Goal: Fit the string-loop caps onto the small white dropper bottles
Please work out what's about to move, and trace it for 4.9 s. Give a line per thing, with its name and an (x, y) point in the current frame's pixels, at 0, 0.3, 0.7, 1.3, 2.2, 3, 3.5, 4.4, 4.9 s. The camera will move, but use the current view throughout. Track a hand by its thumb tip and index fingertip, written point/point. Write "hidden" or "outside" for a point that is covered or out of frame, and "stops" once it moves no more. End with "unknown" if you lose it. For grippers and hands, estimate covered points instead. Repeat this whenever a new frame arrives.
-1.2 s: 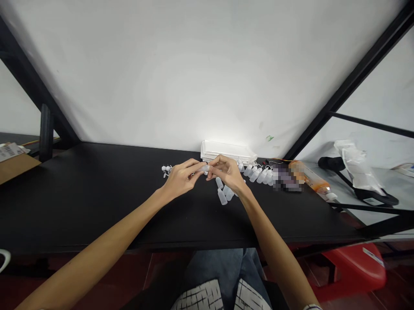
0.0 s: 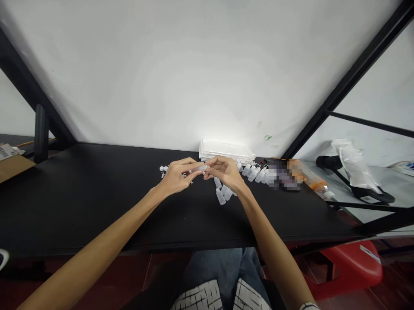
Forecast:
small white dropper bottle: (199, 169) (197, 165) (197, 167) (197, 170) (193, 163) (196, 168) stops
white string loop: (206, 168) (205, 165) (204, 167) (204, 168) (197, 155) hidden hidden hidden hidden
left hand: (202, 171)/(207, 165) (202, 169)/(204, 162) (202, 171)/(204, 163) (199, 170)/(205, 165) (199, 166)/(197, 152) (202, 172)/(200, 166) (203, 172)/(199, 169) stops
right hand: (205, 169)/(206, 167) (204, 167)/(203, 163) (203, 168)/(202, 166) (202, 169)/(204, 167) (216, 157)/(212, 154) (211, 164)/(209, 165) (211, 158)/(210, 162) (204, 164)/(203, 162) (201, 156)/(212, 172)

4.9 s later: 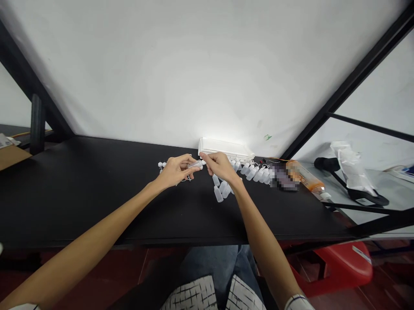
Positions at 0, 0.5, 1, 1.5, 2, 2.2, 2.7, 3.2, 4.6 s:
left hand: (202, 169)/(197, 167) (199, 166)/(195, 165) (199, 167)/(196, 164) (198, 167)/(196, 163) (201, 167)/(199, 164) (201, 165)/(200, 165) (202, 166)/(199, 167) (201, 168)/(199, 167) (201, 169)/(201, 148)
right hand: (200, 153)/(210, 170) (197, 161)/(199, 161) (200, 157)/(199, 159) (201, 156)/(205, 167) (200, 154)/(206, 169) (200, 156)/(206, 167) (200, 159)/(205, 169) (200, 159)/(206, 168) (209, 155)/(210, 155)

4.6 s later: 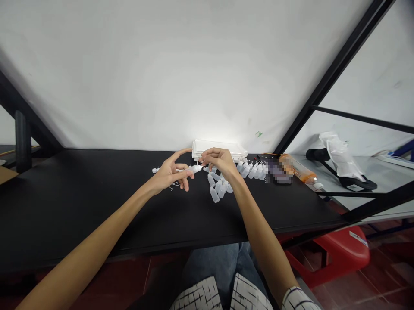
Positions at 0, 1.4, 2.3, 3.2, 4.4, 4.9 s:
small white dropper bottle: (192, 170) (188, 162) (189, 162) (189, 163) (199, 160) (243, 163)
white bottle cap: (199, 168) (193, 159) (193, 159) (194, 160) (207, 154) (248, 159)
white string loop: (200, 163) (197, 156) (198, 155) (198, 157) (211, 152) (251, 155)
left hand: (194, 172)/(194, 151) (192, 163)/(193, 162) (194, 163)/(191, 170) (196, 164)/(194, 171) (192, 163)/(195, 161) (190, 164)/(192, 167)
right hand: (202, 157)/(203, 157) (200, 153)/(199, 155) (200, 152)/(200, 155) (199, 155)/(198, 156) (215, 149)/(214, 151) (254, 155)/(253, 156)

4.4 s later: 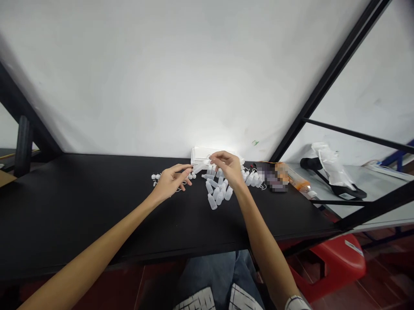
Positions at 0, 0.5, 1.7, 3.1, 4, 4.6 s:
small white dropper bottle: (199, 167) (240, 171) (240, 187) (242, 184) (241, 176) (241, 176)
white bottle cap: (206, 162) (245, 167) hidden hidden (243, 173) (243, 171)
white string loop: (210, 160) (248, 163) hidden hidden hidden hidden
left hand: (192, 170)/(194, 168) (190, 170)/(191, 174) (191, 174)/(190, 182) stops
right hand: (213, 158)/(213, 159) (251, 164)/(250, 164) (241, 170)/(238, 169) (243, 180)/(243, 178) (245, 175)/(245, 175) (248, 172)/(246, 173)

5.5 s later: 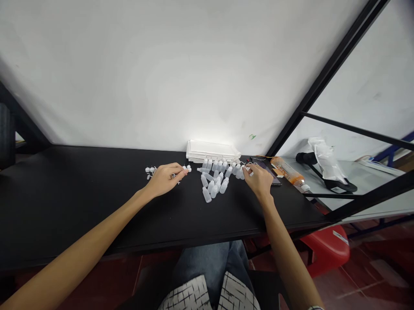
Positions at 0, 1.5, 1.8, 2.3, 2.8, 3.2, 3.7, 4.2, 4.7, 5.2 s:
small white dropper bottle: (203, 170) (203, 170) (203, 170) (203, 170) (203, 170) (194, 168) (179, 165) (169, 160) (171, 163) (173, 165)
white string loop: hidden hidden hidden hidden hidden hidden hidden (176, 177) (186, 171) (190, 160)
left hand: (187, 171)/(185, 178) (187, 171)/(183, 180) (179, 166)/(178, 170) (165, 166)/(168, 167) (167, 163)/(169, 164) (168, 162)/(171, 165) (182, 166)/(183, 162) (174, 161)/(174, 157) (177, 164)/(177, 160) (179, 166)/(179, 163)
right hand: (245, 168)/(246, 167) (239, 165)/(239, 166) (241, 162)/(241, 162) (239, 162)/(237, 161) (208, 167)/(206, 167) (201, 170)/(197, 169) (184, 160)/(183, 161) (182, 174)/(180, 176) (191, 162)/(188, 164) (195, 154)/(194, 157)

